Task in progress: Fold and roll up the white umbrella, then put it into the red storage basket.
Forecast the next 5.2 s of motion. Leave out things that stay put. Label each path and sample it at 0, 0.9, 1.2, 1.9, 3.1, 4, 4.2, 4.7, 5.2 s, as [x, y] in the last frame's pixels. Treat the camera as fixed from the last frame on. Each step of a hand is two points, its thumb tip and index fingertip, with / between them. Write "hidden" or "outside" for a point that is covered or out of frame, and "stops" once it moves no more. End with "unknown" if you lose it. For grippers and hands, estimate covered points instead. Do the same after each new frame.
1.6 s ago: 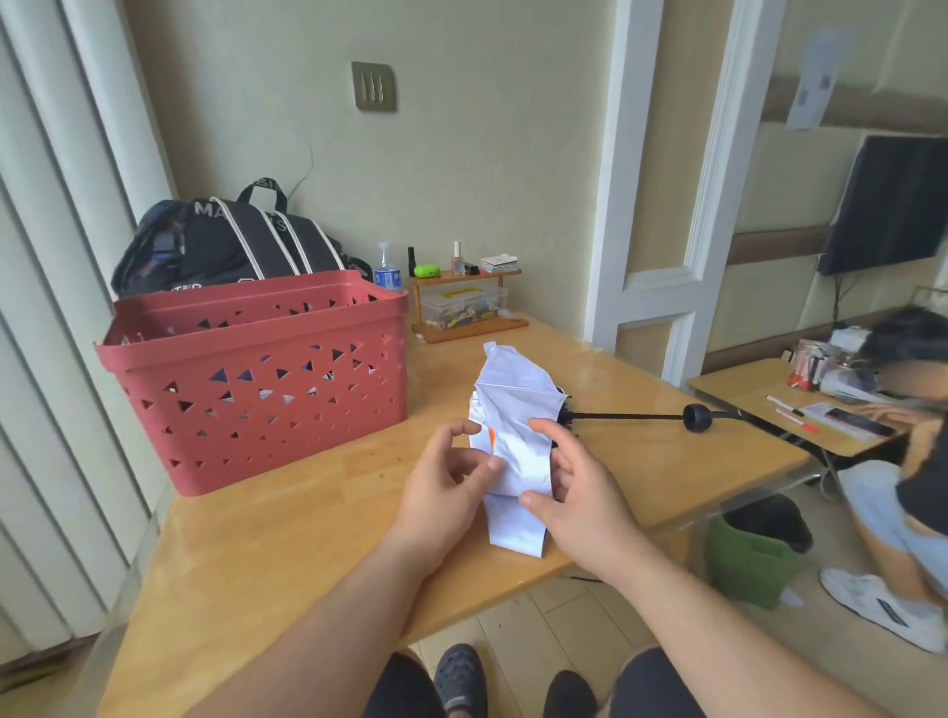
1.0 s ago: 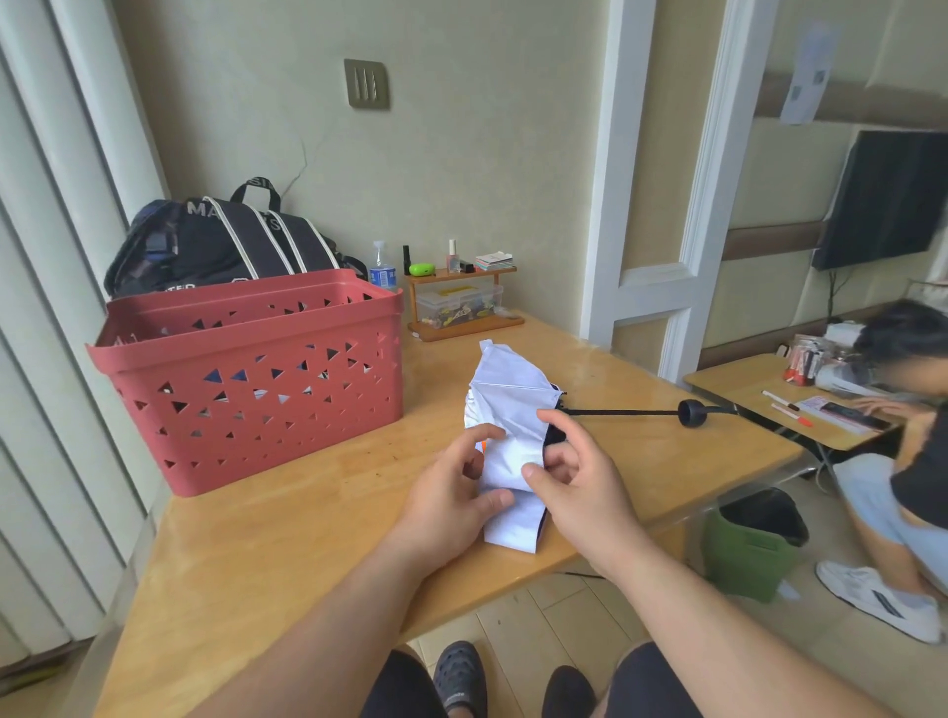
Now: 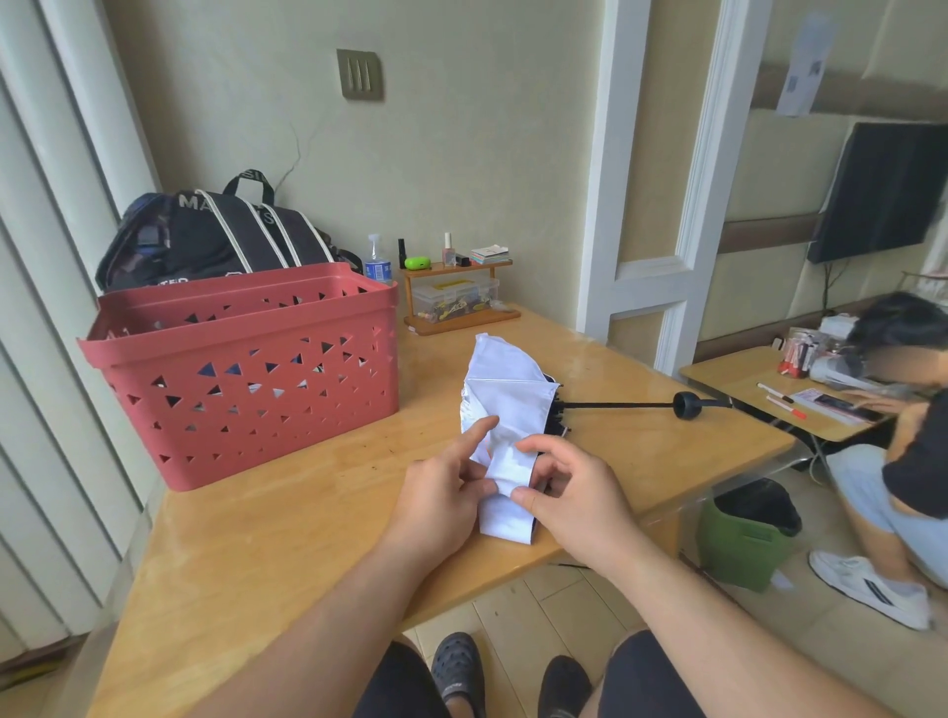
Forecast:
left hand: [492, 482]/[497, 414] [484, 506]/[497, 498] [489, 509]/[492, 498] [530, 486]/[537, 447] [507, 352]/[476, 344] [518, 385]/[512, 374] [513, 421]/[506, 414] [504, 464]/[488, 442] [489, 478]/[489, 445]
right hand: [514, 493]/[515, 450] [533, 512]/[526, 510] [516, 507]/[516, 510] [520, 502]/[545, 532] [540, 445]/[523, 447] [560, 361]/[571, 342] [521, 405]/[519, 368] [507, 465]/[500, 423] [520, 485]/[512, 474]

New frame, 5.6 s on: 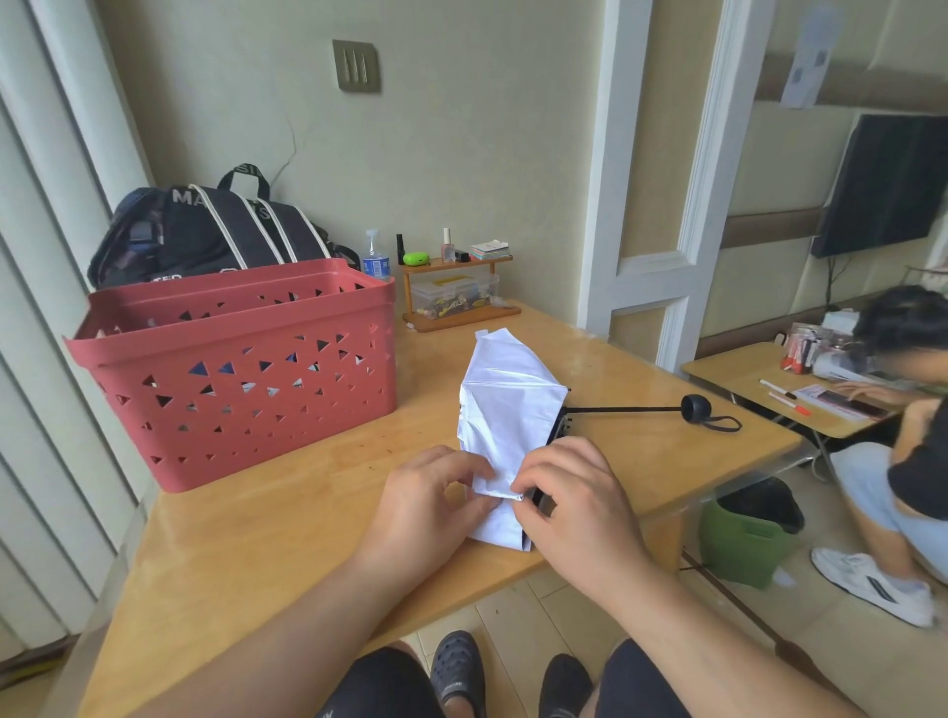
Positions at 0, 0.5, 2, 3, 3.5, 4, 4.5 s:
left hand: [489, 495]/[491, 480] [474, 535]/[489, 525] [506, 503]/[499, 489] [473, 393]/[479, 386] [507, 329]/[491, 339] [494, 361]/[488, 367] [489, 440]/[490, 443]
right hand: [523, 500]/[521, 499] [512, 527]/[512, 537] [518, 476]/[520, 433] [499, 496]/[518, 462] [499, 496]/[520, 459] [516, 486]/[518, 445] [505, 411]/[498, 356]

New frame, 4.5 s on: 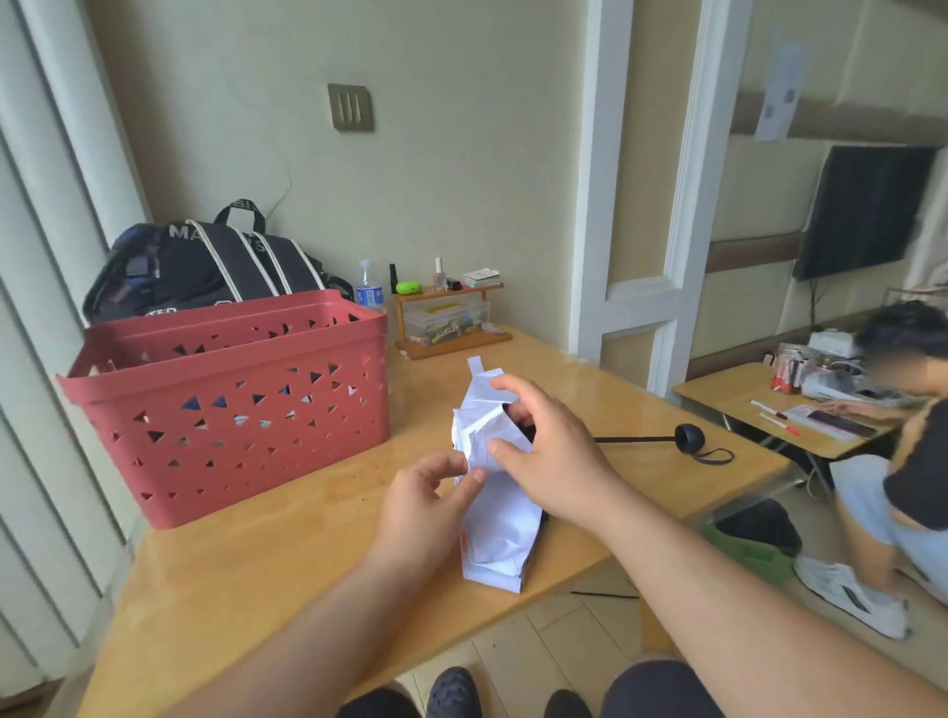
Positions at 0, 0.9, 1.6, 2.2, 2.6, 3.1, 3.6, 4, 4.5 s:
left hand: [482, 470]/[483, 474] [480, 516]/[482, 503] [506, 512]/[487, 480] [494, 524]/[493, 494] [476, 543]/[488, 535] [516, 467]/[517, 437] [535, 494]/[531, 448] [539, 512]/[538, 467] [539, 522]/[535, 475]
right hand: [497, 442]/[489, 387] [510, 524]/[507, 489] [496, 509]/[506, 476] [528, 521]/[527, 519] [521, 553]/[519, 562] [509, 567]/[507, 578] [564, 461]/[561, 457] [554, 457]/[571, 460] [550, 462]/[533, 459]

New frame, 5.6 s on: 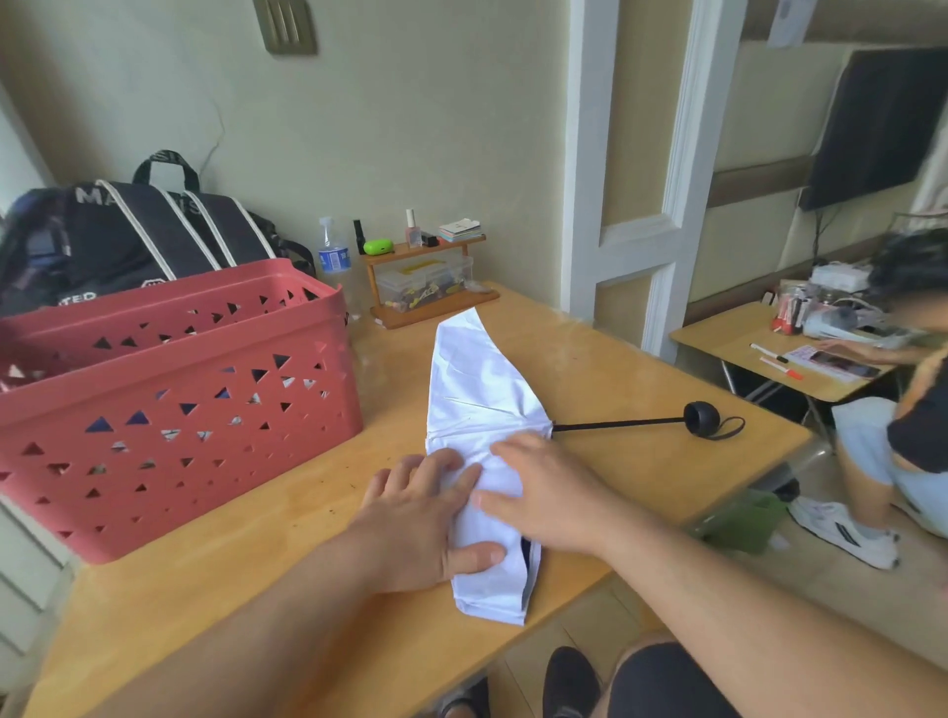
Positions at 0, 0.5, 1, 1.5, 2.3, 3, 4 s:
white folding umbrella: [487, 447] [488, 450] [490, 442] [496, 455] [496, 464] [498, 476] [489, 475]
left hand: [502, 553]/[480, 465] [471, 568]/[464, 472] [478, 343]/[449, 351] [475, 375]/[477, 381] [471, 376]/[454, 344] [469, 405]/[457, 387] [484, 518]/[469, 484]
right hand: [471, 490]/[490, 449] [496, 591]/[502, 459] [497, 589]/[501, 458] [497, 588]/[492, 466] [496, 589]/[491, 474] [536, 448]/[539, 396] [496, 513]/[502, 509]

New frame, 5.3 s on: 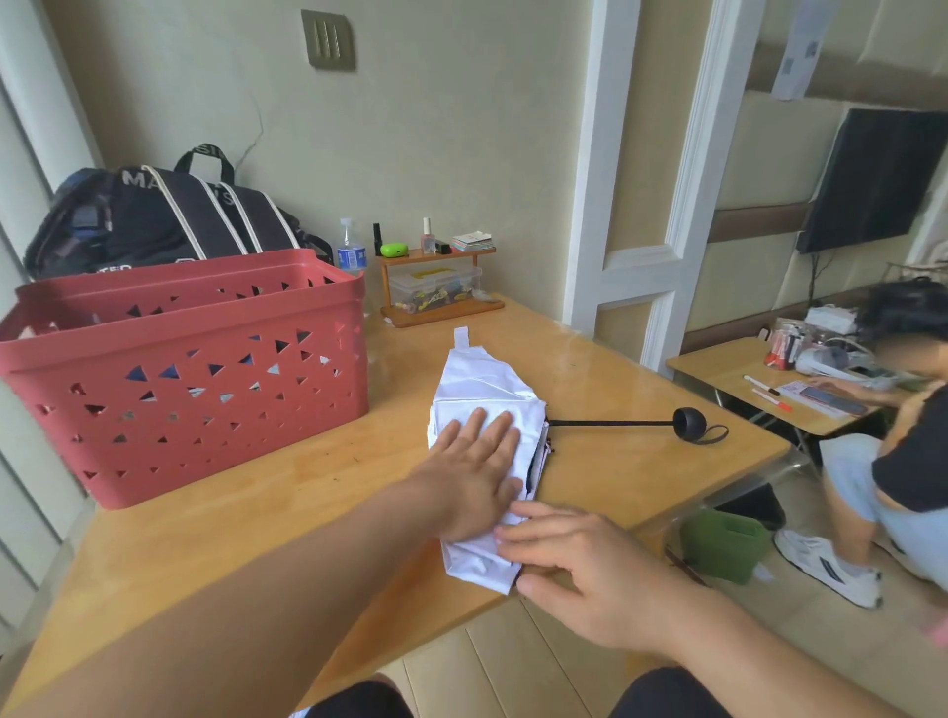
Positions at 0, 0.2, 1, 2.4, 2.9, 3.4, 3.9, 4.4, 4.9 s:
white folding umbrella: [489, 441] [489, 439] [483, 437] [493, 445] [488, 443] [488, 446] [486, 442] [489, 444] [500, 477]
left hand: [517, 475]/[514, 426] [520, 481]/[517, 428] [528, 501]/[522, 446] [490, 430]/[504, 428] [518, 550]/[502, 447] [459, 384]/[456, 381] [474, 332]/[459, 342] [487, 335]/[449, 315] [498, 433]/[464, 397]
right hand: [521, 572]/[492, 549] [567, 456]/[547, 444] [553, 427]/[535, 425] [488, 491]/[485, 461] [518, 447]/[524, 447] [494, 560]/[498, 450] [494, 560]/[498, 449] [495, 557]/[498, 450] [495, 553]/[505, 447]

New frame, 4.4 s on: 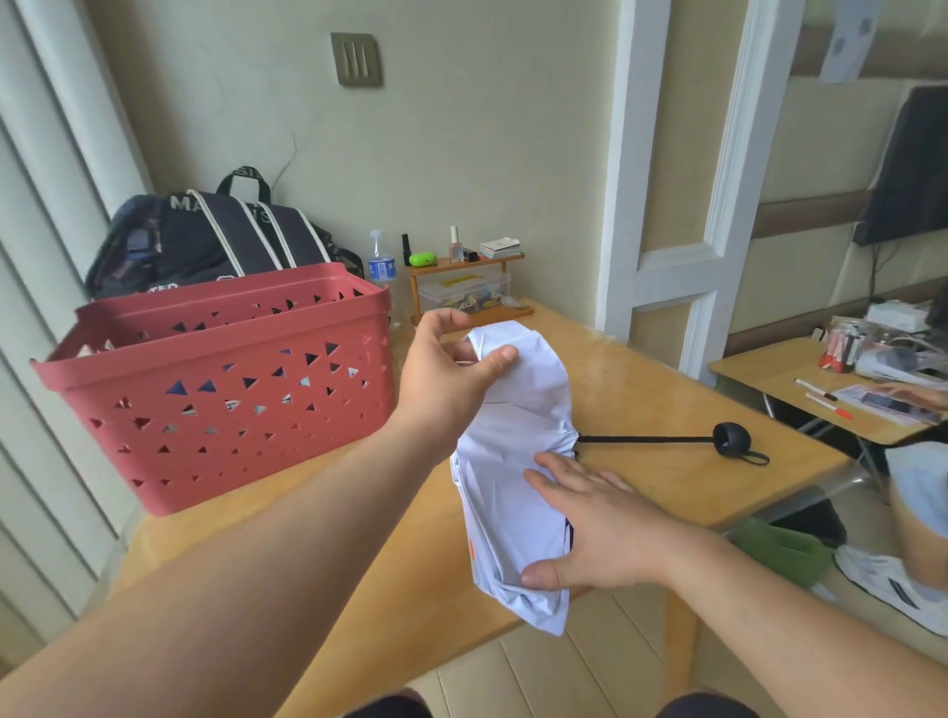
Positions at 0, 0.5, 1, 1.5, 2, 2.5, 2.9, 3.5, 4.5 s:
white folding umbrella: [514, 456] [525, 491] [519, 498] [513, 498] [515, 501] [513, 502] [511, 501] [511, 506] [523, 511]
left hand: [510, 345]/[472, 326] [522, 446]/[487, 409] [485, 449]/[472, 434] [498, 517]/[480, 470] [486, 521]/[494, 505] [488, 531]/[484, 535] [498, 559]/[478, 520] [531, 619]/[534, 590] [543, 466]/[534, 418]
right hand: [521, 573]/[524, 462] [521, 570]/[532, 459] [557, 443]/[556, 422] [519, 517]/[509, 476] [540, 528]/[537, 529] [532, 538]/[533, 551] [519, 559]/[520, 564] [551, 523]/[526, 519] [598, 453]/[587, 429]

